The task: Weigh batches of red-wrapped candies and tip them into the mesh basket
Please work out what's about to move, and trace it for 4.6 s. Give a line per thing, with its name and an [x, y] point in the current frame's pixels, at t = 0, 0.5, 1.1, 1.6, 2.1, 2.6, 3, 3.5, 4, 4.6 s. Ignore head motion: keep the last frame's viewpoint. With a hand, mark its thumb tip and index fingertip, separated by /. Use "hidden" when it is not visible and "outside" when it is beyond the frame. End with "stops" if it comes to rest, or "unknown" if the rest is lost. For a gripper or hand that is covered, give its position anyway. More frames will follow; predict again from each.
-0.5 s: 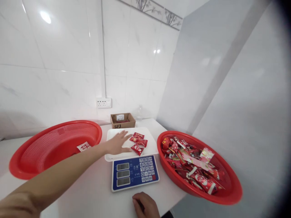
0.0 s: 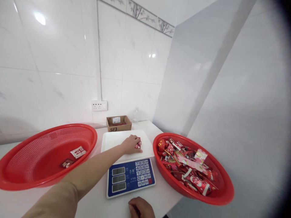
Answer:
bunch of red candy packets: [138, 145] [123, 135] [75, 143] [69, 159] stops
flat red candy packet: [132, 140] [132, 140] [132, 140] [133, 143] [131, 143] [132, 177] [132, 175] hidden hidden hidden
left hand: [142, 153]/[141, 143] [127, 138]/[126, 134] [81, 145]/[80, 140] [129, 144]/[132, 138] [129, 147]/[130, 140] [130, 182]/[134, 167] [131, 170]/[127, 178] unknown

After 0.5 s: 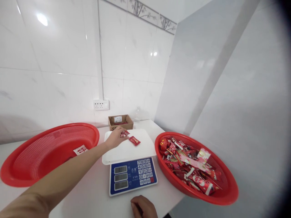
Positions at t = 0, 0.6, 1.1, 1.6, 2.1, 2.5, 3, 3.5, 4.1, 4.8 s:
bunch of red candy packets: [125, 134] [78, 142] [72, 157] stops
flat red candy packet: [135, 140] [135, 140] [135, 141] [133, 142] [135, 175] [134, 173] hidden hidden hidden hidden
left hand: [128, 137]/[128, 133] [83, 144]/[83, 138] [131, 143]/[133, 137] [131, 145]/[132, 139] [132, 181]/[136, 165] [133, 169]/[129, 177] unknown
right hand: [132, 203]/[130, 205] [132, 204]/[130, 206] [133, 204]/[130, 206] [133, 203]/[130, 205] [142, 167]/[138, 172] [141, 166]/[140, 175] [154, 172]/[151, 172] [181, 175]/[176, 169] [170, 164]/[168, 163] [165, 166]/[161, 157]

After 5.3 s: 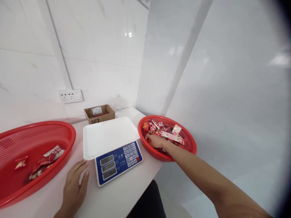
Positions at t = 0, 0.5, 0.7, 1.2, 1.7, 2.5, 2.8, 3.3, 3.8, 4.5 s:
handful of small red candies: hidden [150, 141] [150, 136] [148, 125] [113, 136] stops
handful of red-wrapped candies: hidden hidden hidden hidden hidden hidden hidden [153, 130] [133, 122] [111, 128]
left hand: [87, 172]/[89, 164] [86, 171]/[87, 163] [86, 171]/[87, 163] [85, 171]/[87, 163] [83, 172]/[84, 163] [83, 170]/[85, 162] [83, 170]/[85, 162] [81, 169]/[83, 161] stops
right hand: [149, 143]/[145, 141] [150, 144]/[146, 142] [146, 145]/[143, 143] [143, 127]/[142, 128] [120, 127]/[118, 121] [149, 145]/[146, 142] [149, 144]/[147, 141] [152, 135]/[152, 132] [130, 125]/[132, 121] [123, 131]/[120, 126]

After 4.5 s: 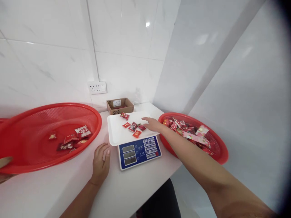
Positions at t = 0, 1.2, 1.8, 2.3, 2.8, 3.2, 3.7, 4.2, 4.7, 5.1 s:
red mesh basket: hidden [49, 133] [49, 133] [49, 133] [49, 133] [49, 133] [64, 138] [62, 146] stops
handful of small red candies: [134, 127] [134, 127] [134, 127] [134, 127] [134, 127] [134, 127] [134, 127] [134, 127] [135, 127] [126, 132]
handful of red-wrapped candies: [125, 116] [125, 116] [125, 116] [125, 116] [125, 116] [125, 116] [125, 116] [125, 116] [131, 118] hidden
small red candy with round logo: hidden hidden [169, 130] [145, 124] stops
left hand: [108, 151]/[110, 146] [108, 151]/[109, 146] [109, 151]/[109, 145] [107, 151]/[108, 145] [106, 149]/[105, 142] [77, 136]/[67, 132] [91, 147]/[84, 140] [122, 139]/[120, 128] [148, 134]/[146, 123] [142, 126]/[142, 123]
right hand: [143, 124]/[141, 119] [165, 129]/[160, 126] [172, 132]/[169, 133] [152, 121]/[150, 118] [145, 169]/[145, 173] [147, 168]/[147, 172] [148, 168]/[147, 172] [147, 168]/[147, 172] stops

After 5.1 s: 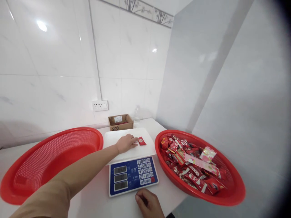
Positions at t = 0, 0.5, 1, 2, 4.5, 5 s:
handful of small red candies: [116, 152] [96, 161] [74, 172] stops
left hand: [137, 144]/[137, 140] [102, 134]/[103, 131] [107, 142]/[108, 136] [141, 143]/[141, 139] unknown
right hand: [136, 195]/[136, 203] [136, 195]/[136, 203] [136, 195]/[136, 203] [136, 195]/[136, 202] [163, 157]/[161, 156] [176, 153]/[170, 146]

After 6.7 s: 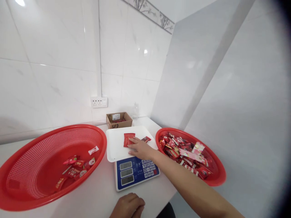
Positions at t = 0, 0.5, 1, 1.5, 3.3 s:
few red candy packets: hidden hidden hidden [162, 136] [145, 143]
right hand: [129, 152]/[127, 145] [166, 145]/[162, 145] unknown

